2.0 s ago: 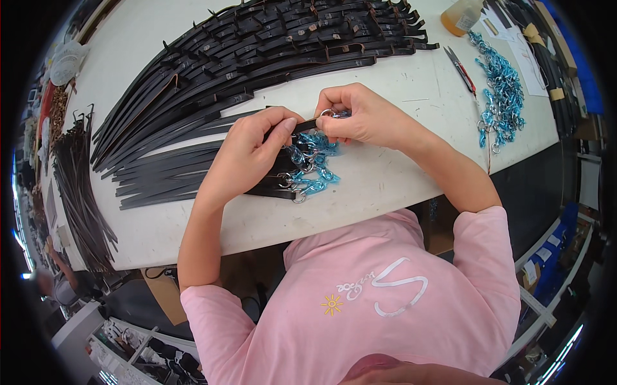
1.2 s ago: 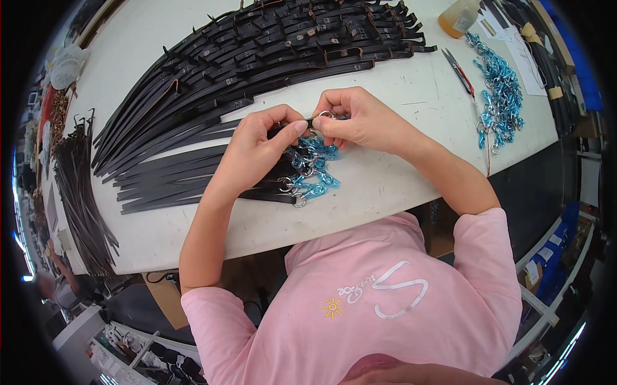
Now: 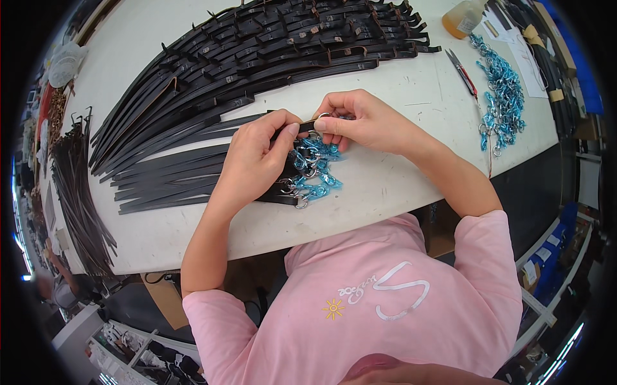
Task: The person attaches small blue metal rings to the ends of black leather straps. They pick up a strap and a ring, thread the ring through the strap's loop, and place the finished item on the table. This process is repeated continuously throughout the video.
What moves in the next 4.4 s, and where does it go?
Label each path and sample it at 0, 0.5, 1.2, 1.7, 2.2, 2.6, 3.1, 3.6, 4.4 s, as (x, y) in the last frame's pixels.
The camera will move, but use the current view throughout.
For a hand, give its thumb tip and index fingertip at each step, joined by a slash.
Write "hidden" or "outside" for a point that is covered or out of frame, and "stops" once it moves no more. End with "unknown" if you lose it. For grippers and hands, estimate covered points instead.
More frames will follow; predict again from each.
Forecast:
blue metal clasp with ring: (332, 117) (330, 119) (328, 117) (329, 118) (328, 120) (327, 121) (327, 132) (335, 130) hidden
left hand: (297, 128)/(294, 135) (303, 133)/(300, 132) (299, 136)/(299, 137) (299, 136)/(298, 136) (304, 130)/(299, 136) (291, 126)/(290, 134) (297, 138)/(293, 125) (303, 135)/(299, 124) (299, 141)/(299, 127)

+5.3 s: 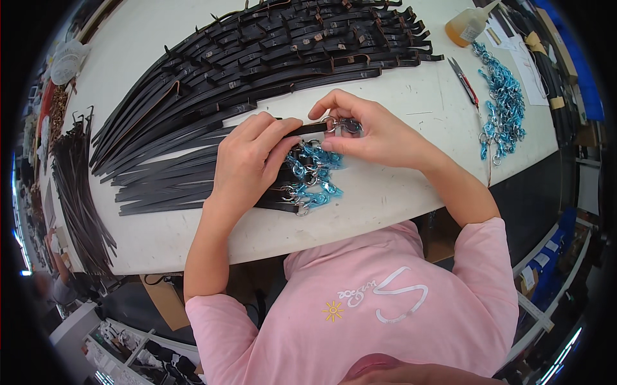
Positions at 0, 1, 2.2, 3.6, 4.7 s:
black leather strap: (212, 161) (216, 160) (217, 166) (212, 168) (199, 145)
blue metal clasp with ring: (344, 125) (330, 129) hidden hidden (280, 132)
left hand: (293, 140)/(295, 125) (298, 137)/(300, 124) (305, 142)/(306, 123) (298, 148)/(294, 136) (212, 133)/(207, 118)
right hand: (326, 139)/(316, 121) (324, 140)/(316, 123) (322, 132)/(317, 128) (320, 135)/(318, 145) (334, 121)/(325, 122)

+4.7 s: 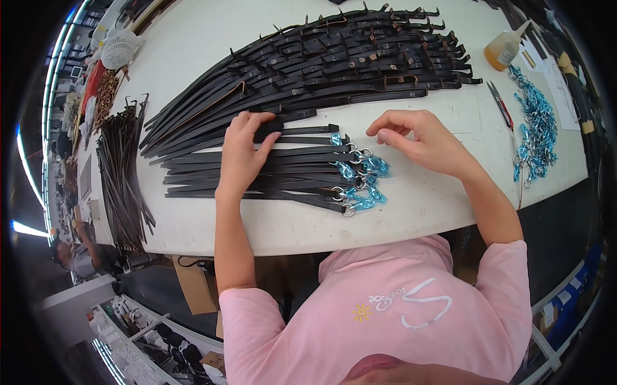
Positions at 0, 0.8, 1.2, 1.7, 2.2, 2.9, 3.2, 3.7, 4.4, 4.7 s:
black leather strap: hidden hidden (253, 182) (266, 166) (260, 175) (275, 174) (263, 173) (256, 172) (266, 163) (258, 164)
blue metal clasp with ring: hidden hidden (527, 76) (370, 133) (366, 149) (364, 145) (369, 144) (377, 136) (372, 165) (383, 173)
left hand: (271, 132)/(268, 118) (192, 121)/(196, 103) (323, 138)/(329, 121) (351, 143)/(351, 139) (330, 130)/(329, 127) (352, 139)/(353, 141) (344, 147)/(346, 134) (336, 157)/(339, 138) (334, 173)/(341, 157) (324, 190)/(331, 177)
right hand: (384, 132)/(376, 133) (522, 131)/(520, 121) (530, 87)/(522, 59) (379, 120)/(372, 112) (371, 144)/(361, 137) (372, 140)/(365, 132) (375, 140)/(367, 135) (381, 135)/(369, 130) (380, 172)/(375, 159) (377, 180)/(378, 167)

